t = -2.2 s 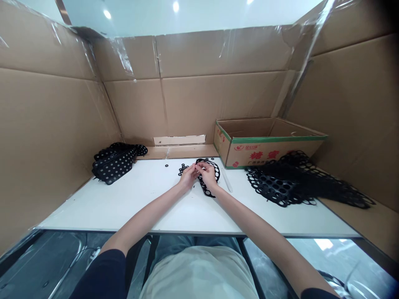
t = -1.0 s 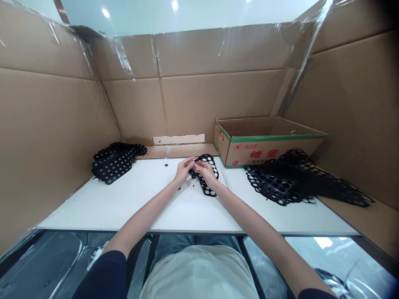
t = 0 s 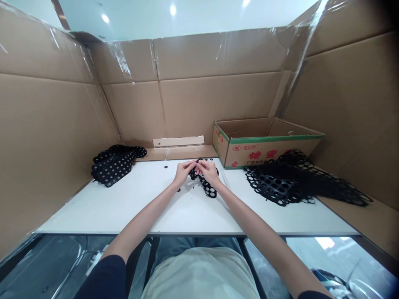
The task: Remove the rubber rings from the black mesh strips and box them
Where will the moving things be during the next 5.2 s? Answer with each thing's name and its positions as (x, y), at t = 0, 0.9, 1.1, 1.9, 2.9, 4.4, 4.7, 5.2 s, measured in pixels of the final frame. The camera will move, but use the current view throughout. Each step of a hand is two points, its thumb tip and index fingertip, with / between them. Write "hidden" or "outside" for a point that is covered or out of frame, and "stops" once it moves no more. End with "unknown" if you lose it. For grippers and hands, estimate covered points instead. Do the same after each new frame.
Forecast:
left hand: (196, 164)/(198, 161) (190, 163)/(190, 170) (188, 162)/(190, 166) (196, 167)/(197, 165) (186, 166)/(188, 171) (198, 168)/(197, 166) stops
right hand: (196, 164)/(197, 170) (192, 176)/(191, 182) (192, 170)/(192, 176) (196, 165)/(197, 167) (190, 174)/(193, 176) (197, 167)/(199, 169) (196, 168)/(198, 171) (196, 165)/(197, 167)

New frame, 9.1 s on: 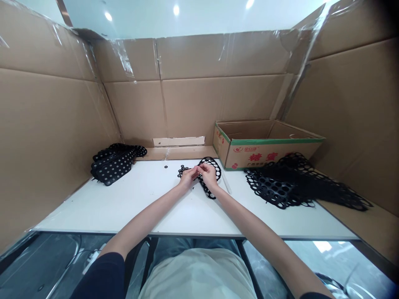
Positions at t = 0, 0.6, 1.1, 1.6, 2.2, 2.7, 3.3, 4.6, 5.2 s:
black rubber mesh strip: (208, 177) (208, 178) (208, 177) (207, 178) (206, 178) (208, 179) (206, 179) (216, 182) (215, 193)
white pen-shaped knife: (226, 183) (226, 183) (226, 183) (226, 183) (226, 183) (226, 183) (226, 183) hidden (222, 174)
left hand: (198, 166)/(200, 169) (195, 168)/(198, 171) (195, 164)/(199, 169) (197, 165)/(201, 165) (199, 166)/(202, 166) (197, 165)/(200, 169) (195, 167)/(198, 173) (212, 185)/(217, 175) (211, 194)/(216, 193)
right hand: (197, 167)/(198, 170) (197, 170)/(196, 174) (197, 167)/(198, 171) (197, 166)/(198, 166) (199, 163)/(199, 165) (198, 168)/(197, 171) (196, 172)/(196, 174) (221, 187)/(222, 190) (227, 182)/(222, 180)

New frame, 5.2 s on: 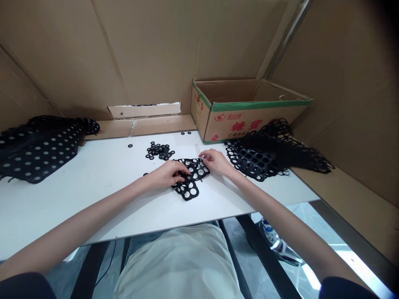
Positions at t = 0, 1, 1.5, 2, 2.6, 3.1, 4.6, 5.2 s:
white pen-shaped knife: (198, 152) (225, 178) (219, 179) (220, 178) (219, 171) (222, 174) (219, 187) (216, 199)
left hand: (186, 178)/(192, 176) (190, 182)/(188, 177) (189, 182)/(188, 179) (187, 180)/(186, 183) (189, 176)/(191, 178) stops
right hand: (205, 160)/(199, 158) (216, 177)/(213, 180) (213, 180)/(208, 182) (212, 176)/(206, 180) (211, 168)/(205, 175) (212, 172)/(207, 178) (210, 186)/(203, 186) (210, 201)/(197, 196)

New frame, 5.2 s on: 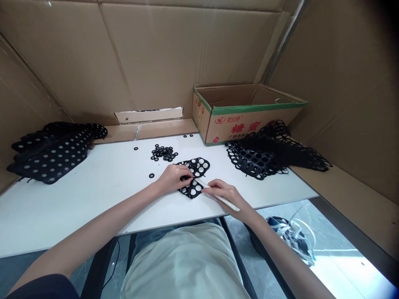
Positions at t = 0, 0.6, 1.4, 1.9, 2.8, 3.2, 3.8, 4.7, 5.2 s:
black rubber mesh strip: (193, 175) (193, 175) (193, 175) (194, 175) (194, 176) (194, 176) (189, 176) (182, 172) (184, 172)
white pen-shaped knife: (218, 195) (217, 195) (223, 191) (224, 191) (223, 189) (220, 189) (222, 168) (221, 165) (221, 165)
left hand: (191, 178)/(193, 179) (191, 178)/(193, 179) (194, 181)/(192, 181) (194, 180)/(193, 180) (194, 180)/(193, 180) (193, 179)/(193, 179) (182, 163)/(184, 163) (175, 154)/(175, 153) (174, 156)/(175, 154)
right hand: (212, 197)/(201, 192) (212, 198)/(202, 195) (215, 190)/(209, 194) (216, 191)/(207, 190) (214, 189)/(206, 190) (211, 189)/(203, 189) (215, 160)/(212, 153) (172, 153)/(174, 157) (173, 156)/(172, 157)

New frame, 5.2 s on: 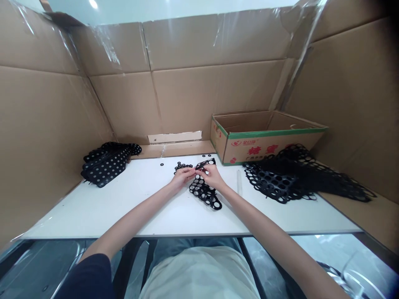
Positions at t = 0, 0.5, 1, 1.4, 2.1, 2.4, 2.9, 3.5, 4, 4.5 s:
black rubber mesh strip: (204, 187) (202, 186) (203, 185) (205, 186) (200, 184) (200, 185) (204, 186) (205, 187) (204, 186) (197, 182)
left hand: (196, 171)/(196, 170) (196, 169)/(196, 169) (195, 168)/(197, 170) (197, 170)/(197, 174) (196, 169)/(199, 161) (197, 170)/(199, 166) (196, 169)/(197, 167) (196, 169)/(197, 172) (195, 166)/(196, 171) (179, 157)/(181, 162)
right hand: (195, 171)/(194, 173) (196, 169)/(196, 170) (195, 170)/(198, 171) (195, 172)/(197, 176) (197, 166)/(199, 169) (197, 166)/(198, 170) (198, 169)/(198, 174) (197, 171)/(197, 177) (197, 169)/(199, 174) (207, 163)/(209, 166)

